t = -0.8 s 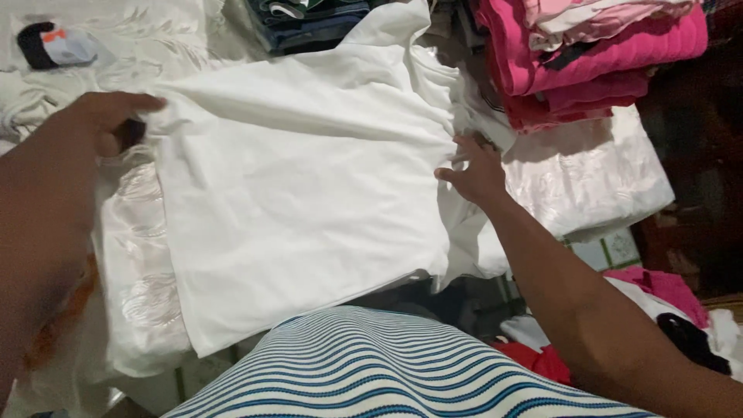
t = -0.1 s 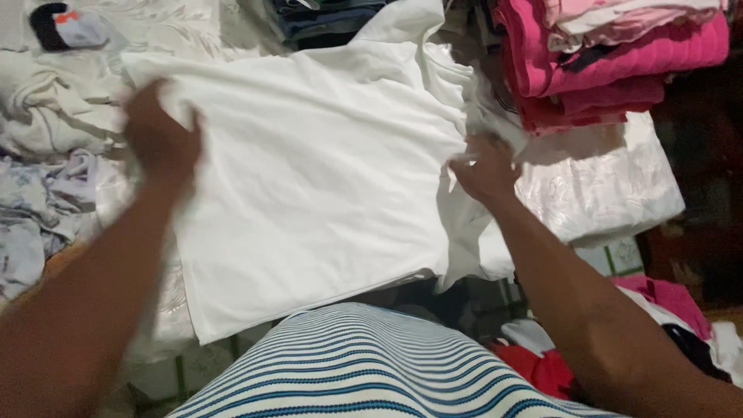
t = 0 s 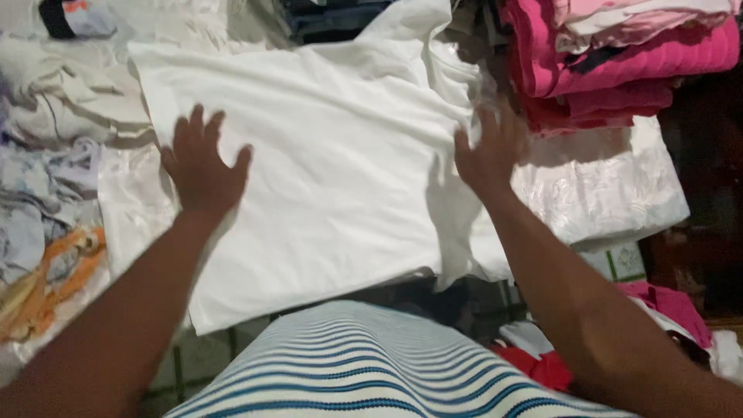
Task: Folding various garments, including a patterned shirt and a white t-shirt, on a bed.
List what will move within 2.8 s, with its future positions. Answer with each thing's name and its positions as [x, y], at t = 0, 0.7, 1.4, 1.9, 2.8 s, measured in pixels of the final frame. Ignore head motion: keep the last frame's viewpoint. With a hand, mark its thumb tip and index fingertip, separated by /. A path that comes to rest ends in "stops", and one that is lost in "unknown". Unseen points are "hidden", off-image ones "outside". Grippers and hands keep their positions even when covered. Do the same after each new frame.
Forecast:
white t-shirt: [325, 168] [311, 157] [323, 163] [317, 150] [316, 118]
left hand: [246, 148]/[214, 110] [230, 143]/[197, 106] [267, 270]/[234, 232] [250, 250]/[225, 216] [136, 165]/[122, 149]
right hand: [458, 133]/[476, 104] [406, 79]/[409, 64] [450, 284]/[441, 232] [458, 239]/[447, 215] [529, 102]/[514, 106]

